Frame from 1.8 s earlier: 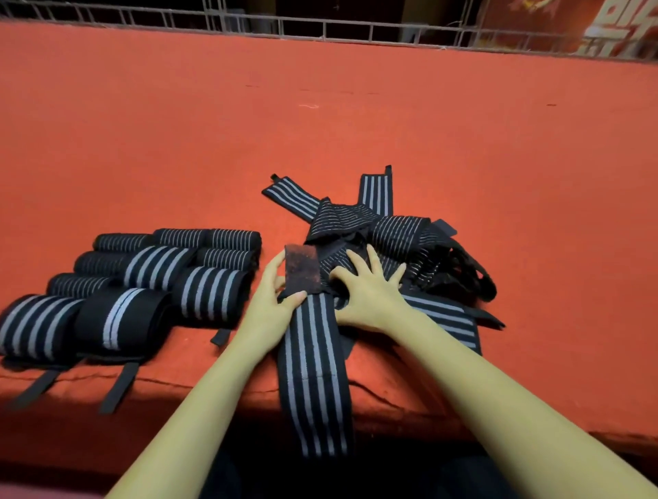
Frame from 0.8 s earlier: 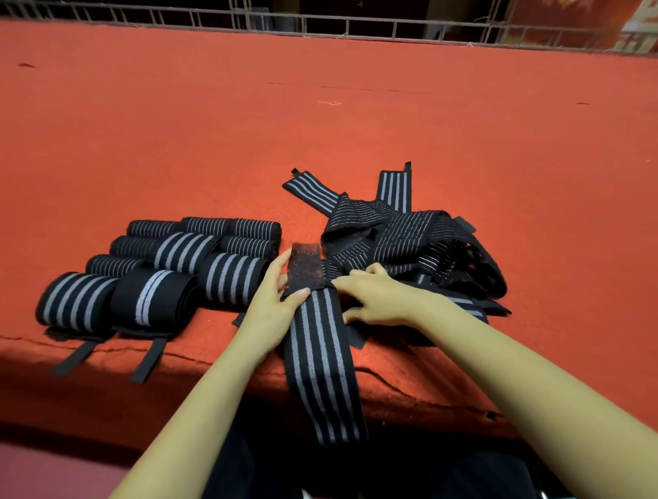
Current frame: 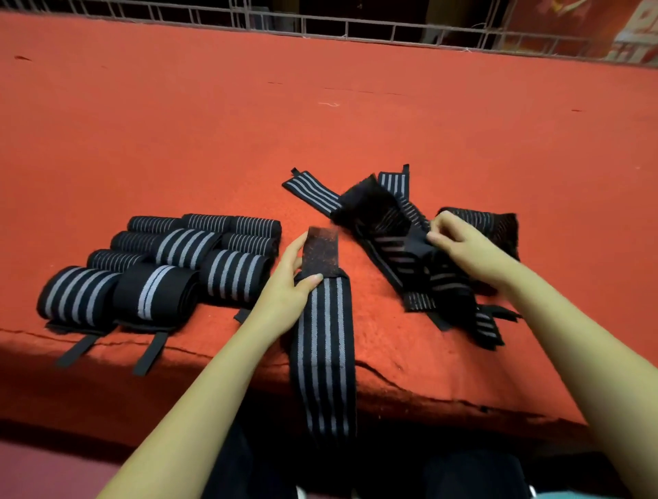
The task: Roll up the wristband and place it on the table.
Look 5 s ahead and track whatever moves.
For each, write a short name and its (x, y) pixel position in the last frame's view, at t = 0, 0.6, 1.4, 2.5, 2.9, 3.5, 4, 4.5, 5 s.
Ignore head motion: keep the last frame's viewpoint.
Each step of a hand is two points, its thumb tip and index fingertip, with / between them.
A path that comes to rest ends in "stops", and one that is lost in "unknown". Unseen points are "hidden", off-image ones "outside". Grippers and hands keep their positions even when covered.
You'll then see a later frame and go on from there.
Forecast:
black wrist wrap with wide grey stripes: (324, 345) (322, 327) (322, 327) (322, 327) (322, 327) (322, 327) hidden hidden hidden
black wrist wrap with wide grey stripes and velcro patch: (416, 257) (402, 242) (359, 205) (411, 123) (426, 62) (426, 203) (317, 410) (321, 346) (323, 348)
tangled pile of black striped wraps: (401, 237) (421, 243) (427, 238) (423, 257) stops
left hand: (318, 274)/(308, 230) (392, 255)/(374, 216) (342, 186)/(348, 186) (418, 63)/(426, 59) outside outside (318, 264)/(322, 280) (316, 278)/(309, 282) (319, 270)/(313, 276)
right hand: (422, 236)/(433, 240) (443, 214)/(442, 222) (427, 252)/(410, 222) (410, 171)/(419, 140) (461, 61)/(449, 51) outside (330, 386)/(318, 377) (331, 292)/(340, 307) (341, 281)/(342, 288)

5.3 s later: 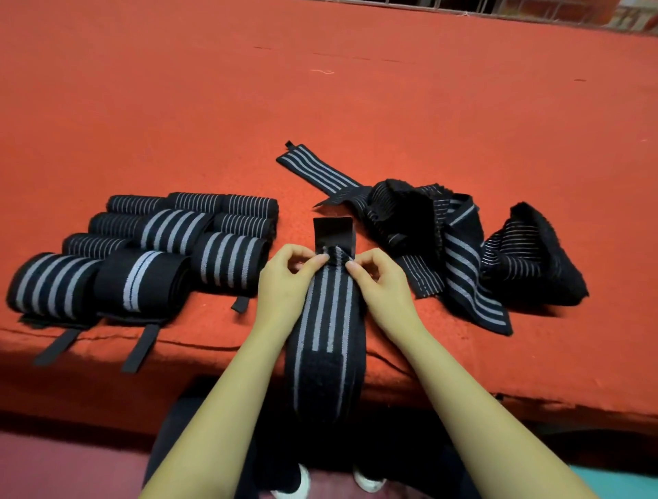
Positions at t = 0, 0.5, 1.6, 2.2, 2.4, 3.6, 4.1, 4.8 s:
black wrist wrap with wide grey stripes and velcro patch: (328, 324) (329, 332) (328, 327) (333, 333) (332, 331) (336, 336) (335, 340) (340, 340)
left hand: (323, 254)/(317, 260) (329, 261)/(320, 265) (336, 231)/(336, 230) (357, 237)/(362, 234) (351, 225)/(355, 230) (338, 266)/(346, 247) (337, 278)/(342, 253) (347, 283)/(343, 266)
right hand: (349, 263)/(351, 271) (352, 267)/(356, 270) (347, 271)/(346, 259) (346, 259)/(353, 280) (341, 271)/(341, 268) (355, 267)/(343, 260) (336, 285)/(336, 268) (356, 269)/(359, 253)

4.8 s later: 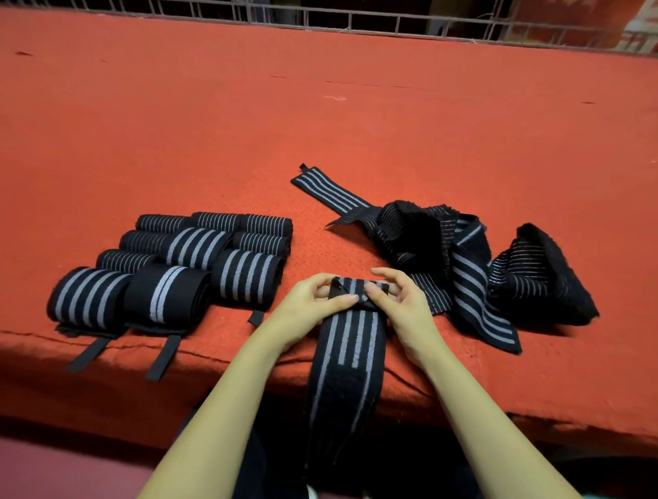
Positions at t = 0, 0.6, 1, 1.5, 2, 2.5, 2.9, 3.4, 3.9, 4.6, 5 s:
left hand: (356, 299)/(352, 283) (352, 299)/(347, 273) (349, 300)/(353, 281) (351, 289)/(347, 283) (353, 294)/(349, 280) (353, 273)/(354, 275) (350, 289)/(338, 267) (360, 297)/(347, 275) (348, 276)/(350, 270) (346, 278)/(347, 278) (358, 290)/(347, 274)
right hand: (365, 286)/(367, 270) (355, 299)/(357, 281) (370, 279)/(358, 285) (356, 281)/(357, 276) (363, 281)/(366, 270) (362, 286)/(360, 284) (359, 278)/(352, 276) (358, 288)/(362, 273) (358, 291)/(360, 277) (359, 291)/(359, 276) (360, 289)/(366, 271)

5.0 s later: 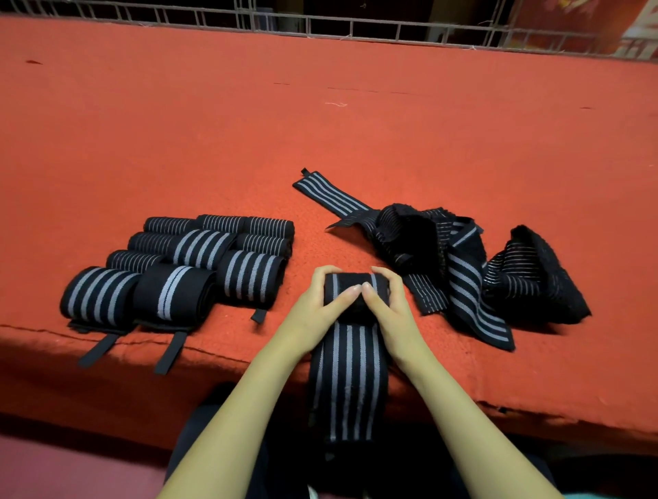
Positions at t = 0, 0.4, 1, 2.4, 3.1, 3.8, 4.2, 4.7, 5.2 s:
black wrist wrap with wide grey stripes: hidden hidden hidden (355, 345) (358, 324) (354, 306) (355, 306) (358, 298) (354, 296)
black wrist wrap with wide grey stripes and velcro patch: (350, 345) (348, 346) (355, 339) (355, 340) (358, 324) (355, 312) (355, 312) (358, 304) (354, 298)
left hand: (357, 289)/(347, 274) (348, 287)/(343, 276) (351, 289)/(340, 271) (355, 299)/(344, 274) (357, 292)/(344, 262) (348, 277)/(342, 266) (352, 287)/(344, 270) (350, 283)/(344, 268) (359, 290)/(341, 270)
right hand: (360, 288)/(365, 271) (353, 287)/(361, 261) (353, 293)/(367, 268) (367, 281)/(367, 258) (360, 288)/(361, 275) (360, 294)/(363, 272) (366, 283)/(360, 265) (367, 284)/(367, 262) (364, 291)/(369, 263)

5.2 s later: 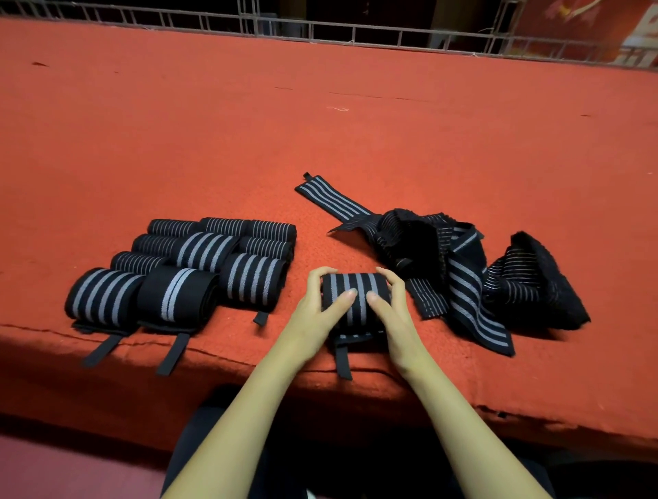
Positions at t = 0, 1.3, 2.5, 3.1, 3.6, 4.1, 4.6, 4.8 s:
black wrist wrap with wide grey stripes: (356, 300) (234, 318) (231, 311) stops
black wrist wrap with wide grey stripes and velcro patch: (356, 302) (234, 318) (231, 311) stops
black pinstriped wristband: (534, 285) (534, 285) (534, 285) (556, 285) (560, 269) (576, 242) (474, 263) (431, 260)
black pinstriped wristband: hidden hidden hidden hidden hidden (560, 332) (584, 345) (584, 345)
tangled pile of black striped wraps: (430, 259) (430, 259) (436, 260) (422, 255) (415, 240) (416, 241) (435, 242) (435, 242)
left hand: (360, 295)/(343, 274) (219, 340)/(230, 279) (406, 247)/(419, 222) (474, 319)/(468, 277) (461, 262)/(458, 237) (453, 246)/(455, 226) (425, 247)/(423, 251) (381, 243)/(360, 248)
right hand: (365, 296)/(370, 268) (251, 354)/(263, 286) (451, 263)/(451, 236) (511, 304)/(518, 258) (539, 269)/(531, 258) (535, 242)/(530, 226) (434, 302)/(470, 224) (450, 302)/(458, 280)

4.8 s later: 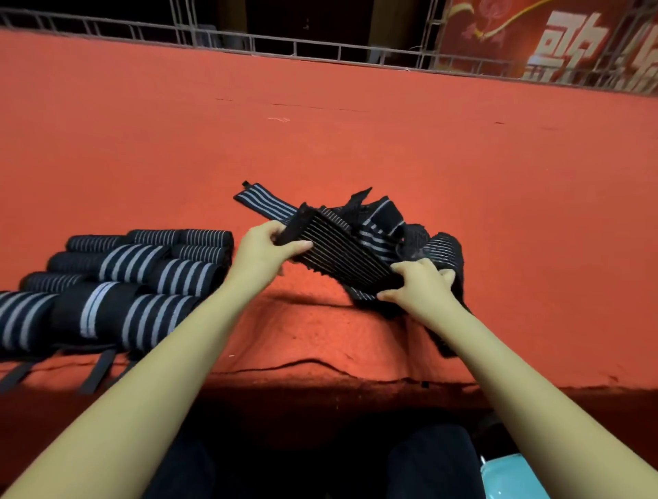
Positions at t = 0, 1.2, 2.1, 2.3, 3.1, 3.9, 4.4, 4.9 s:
black pinstriped wristband: (341, 250) (283, 342) (291, 354) (293, 360) (334, 331) stops
black pinstriped wristband: (444, 262) (444, 262) (444, 262) (444, 262) (492, 313) (442, 335) (440, 335) (449, 337)
left hand: (308, 242)/(289, 248) (284, 229)/(275, 224) (291, 276)/(286, 276) (294, 286)/(286, 282) (465, 339)/(454, 311) (392, 328)/(377, 306) (407, 294)/(396, 284) (456, 310)/(436, 291)
right hand: (376, 291)/(383, 270) (299, 308)/(288, 297) (315, 297)/(312, 271) (315, 296)/(310, 282) (469, 332)/(465, 304) (432, 296)/(458, 277) (443, 301)/(434, 289) (446, 325)/(457, 316)

